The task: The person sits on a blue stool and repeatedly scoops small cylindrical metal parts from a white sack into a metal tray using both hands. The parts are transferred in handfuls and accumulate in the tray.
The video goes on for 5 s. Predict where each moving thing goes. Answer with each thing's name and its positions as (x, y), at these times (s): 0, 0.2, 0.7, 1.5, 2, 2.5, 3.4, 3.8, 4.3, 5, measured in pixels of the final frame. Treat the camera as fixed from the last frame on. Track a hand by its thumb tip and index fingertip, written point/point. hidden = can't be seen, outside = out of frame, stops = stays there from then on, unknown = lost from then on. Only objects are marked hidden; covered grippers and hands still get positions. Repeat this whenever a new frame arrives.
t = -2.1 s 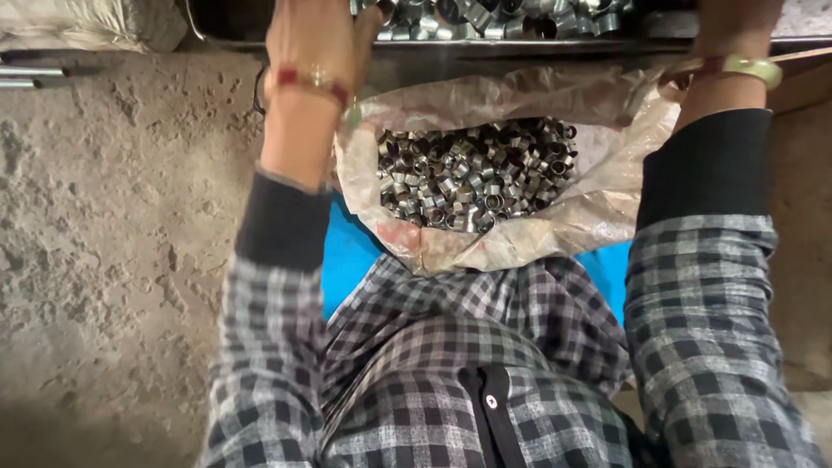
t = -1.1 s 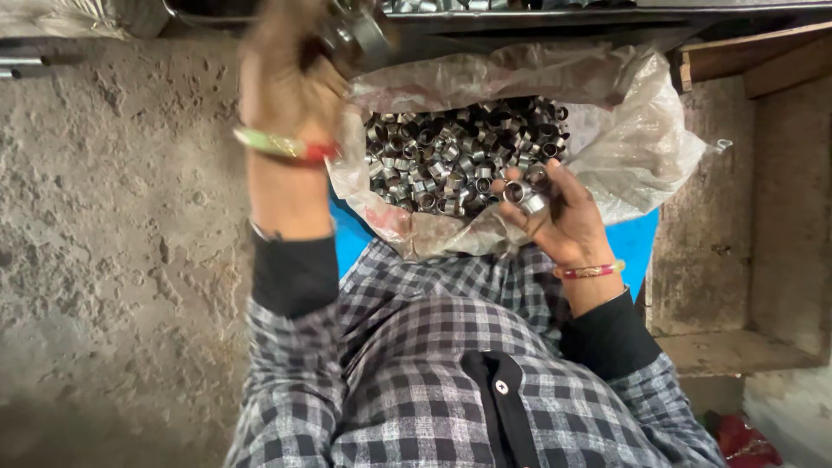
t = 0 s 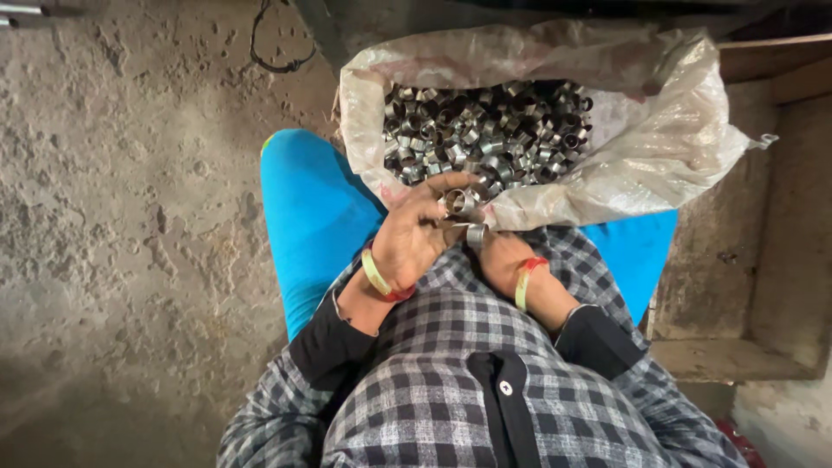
handful of metal rings: (464, 212) (468, 215) (433, 179) (444, 191) (448, 195) (483, 204) hidden hidden hidden hidden
handful of metal rings: hidden hidden hidden hidden outside (503, 185) (555, 151) (550, 151) (529, 164) hidden
handful of metal rings: hidden hidden hidden hidden hidden hidden hidden hidden outside (462, 156)
left hand: (439, 207)/(469, 181) (447, 212)/(475, 183) (432, 179)/(436, 154) (434, 169)/(458, 171) (428, 161)/(454, 161) (477, 179)/(499, 163) (482, 90)/(488, 63) outside outside (442, 180)/(458, 150)
right hand: (482, 249)/(482, 240) (495, 264)/(493, 252) (539, 234)/(565, 196) outside outside (512, 197)/(512, 178) (573, 149)/(551, 127) (562, 151)/(556, 125) (540, 155)/(532, 137) (537, 150)/(526, 133)

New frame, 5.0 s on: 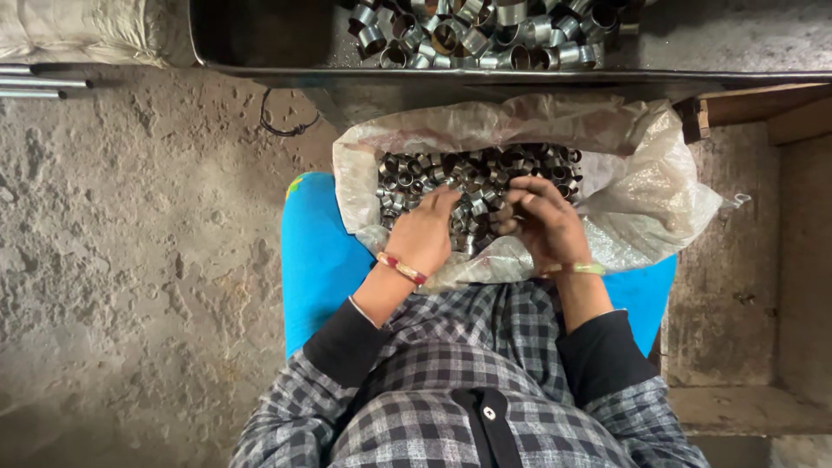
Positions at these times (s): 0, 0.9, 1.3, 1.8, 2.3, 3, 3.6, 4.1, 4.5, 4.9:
handful of metal rings: hidden hidden hidden hidden outside (464, 184) (486, 201) hidden hidden hidden
handful of metal rings: hidden hidden hidden hidden hidden hidden hidden hidden outside (380, 67)
left hand: (439, 224)/(453, 196) (470, 217)/(468, 183) (447, 174)/(450, 157) (370, 6)/outside outside (445, 198)/(462, 157) (491, 213)/(484, 179) (375, 14)/outside outside (359, 65)/(372, 30)
right hand: (525, 197)/(515, 181) (466, 231)/(469, 196) (469, 216)/(483, 185) (485, 199)/(491, 183) (493, 193)/(493, 186) (513, 184)/(504, 180) (500, 196)/(482, 187) (497, 196)/(491, 192) stops

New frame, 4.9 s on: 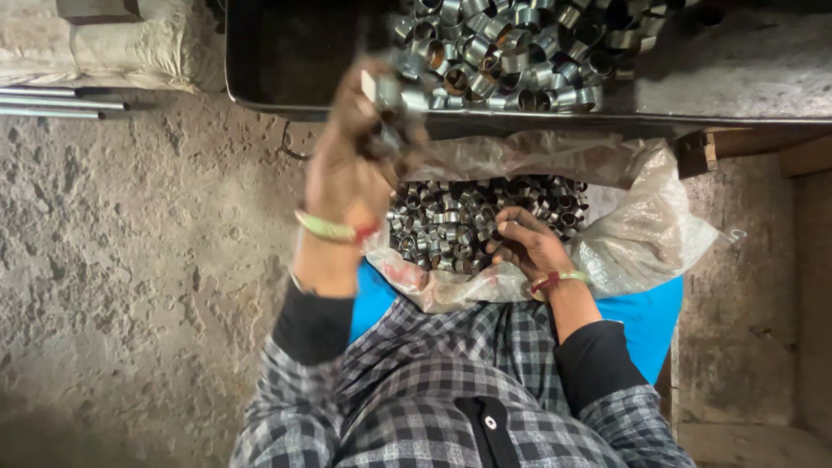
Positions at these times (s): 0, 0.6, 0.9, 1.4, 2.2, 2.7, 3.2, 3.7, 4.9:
handful of metal rings: (391, 109) (456, 221) hidden hidden hidden hidden hidden hidden hidden
handful of metal rings: hidden hidden hidden hidden hidden hidden (427, 43) (413, 37) (481, 212)
handful of metal rings: hidden hidden hidden hidden hidden hidden hidden (746, 69) (545, 255)
left hand: (372, 108)/(385, 77) (463, 215)/(467, 192) (416, 85)/(388, 37) (375, 39)/(380, 22) (443, 229)/(455, 201) (458, 86)/(447, 7) (448, 71)/(435, 36) (432, 42)/(430, 17) (458, 199)/(487, 193)
right hand: (503, 225)/(501, 219) (505, 223)/(503, 217) (504, 225)/(502, 220) (505, 226)/(503, 219) (512, 225)/(501, 205) (715, 66)/(738, 16) (674, 68)/(715, 35) (769, 55)/(765, 40) (569, 250)/(540, 227)

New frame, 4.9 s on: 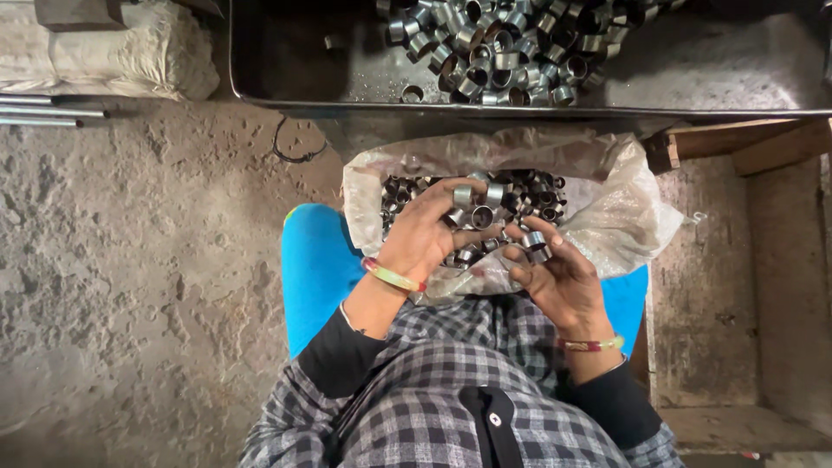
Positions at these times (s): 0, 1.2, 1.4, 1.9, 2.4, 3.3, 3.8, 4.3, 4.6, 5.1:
handful of metal rings: (474, 204) (462, 243) (457, 251) (424, 233) hidden hidden hidden hidden hidden hidden
handful of metal rings: hidden hidden hidden hidden (610, 65) (482, 224) hidden hidden hidden hidden
handful of metal rings: hidden hidden hidden hidden hidden hidden hidden hidden (599, 59) (653, 91)
left hand: (453, 193)/(479, 186) (458, 225)/(478, 222) (454, 225)/(479, 221) (437, 226)/(435, 221) (447, 221)/(458, 216) (465, 205)/(487, 196) (458, 148)/(447, 126) (443, 74)/(434, 30) (395, 39)/(386, 11) (359, 33)/(386, 17)
right hand: (557, 239)/(528, 219) (547, 247)/(523, 221) (554, 220)/(546, 183) (528, 105)/(578, 26) (615, 32)/(619, 25) (491, 215)/(494, 198) (537, 98)/(596, 24) (532, 103)/(576, 60) (595, 44)/(608, 28) (700, 60)/(666, 63)

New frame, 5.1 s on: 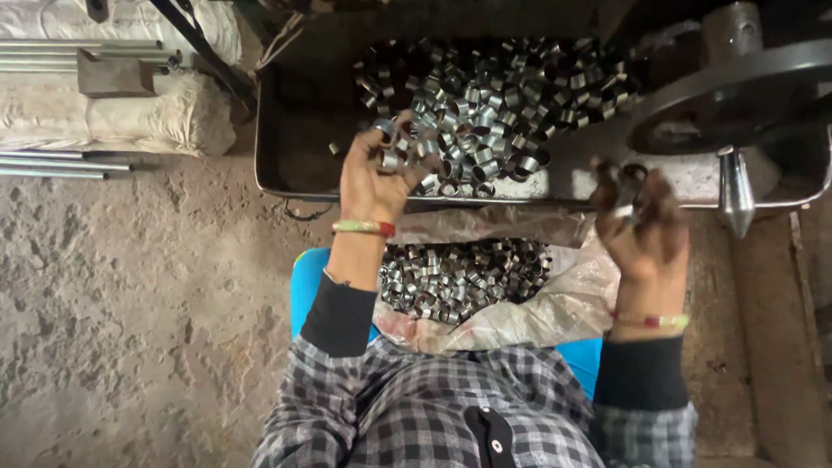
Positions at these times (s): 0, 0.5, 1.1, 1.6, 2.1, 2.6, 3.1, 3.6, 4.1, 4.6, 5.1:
handful of metal rings: (404, 143) (460, 269) (481, 312) (445, 306) hidden hidden hidden hidden hidden hidden hidden
handful of metal rings: (624, 189) (538, 329) (525, 315) (497, 309) hidden hidden hidden hidden hidden hidden hidden
left hand: (379, 133)/(401, 119) (439, 263)/(455, 249) (467, 307)/(487, 292) (433, 300)/(441, 287) (332, 176)/(313, 140) (337, 170)/(330, 148) (345, 168)/(344, 156) (344, 167)/(344, 153) (353, 169)/(347, 147) stops
right hand: (660, 168)/(634, 167) (551, 309)/(531, 311) (544, 299)/(510, 290) (494, 314)/(502, 312) (483, 342)/(482, 334) (474, 347)/(474, 339) (481, 347)/(475, 334) (468, 351)/(459, 332) (493, 326)/(490, 318) (476, 359)/(467, 351) (513, 309)/(507, 294)

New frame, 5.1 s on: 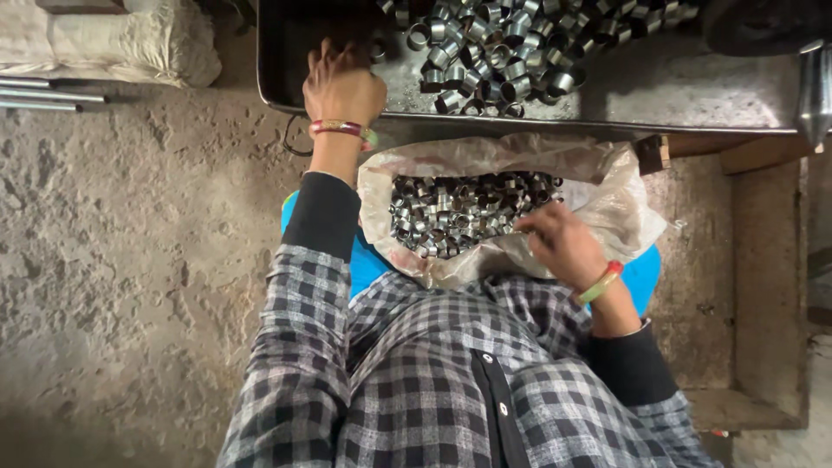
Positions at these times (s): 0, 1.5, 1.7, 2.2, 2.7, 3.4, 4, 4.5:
handful of metal rings: hidden (404, 44) (427, 99) (462, 212) (465, 217) (450, 244) (444, 263) (448, 231)
handful of metal rings: hidden hidden hidden hidden hidden hidden (587, 87) (480, 250)
left hand: (363, 75)/(358, 53) (401, 25)/(406, 11) (410, 85)/(430, 66) (450, 198)/(475, 193) (457, 206)/(479, 200) (449, 243)/(451, 240) (439, 264)/(456, 253) (451, 226)/(471, 223)
right hand: (528, 237)/(522, 223) (594, 218)/(565, 207) (561, 226)/(523, 219) (561, 239)/(527, 233) (577, 238)/(549, 230) (505, 97)/(560, 14) (584, 65)/(601, 30) (475, 273)/(463, 226)

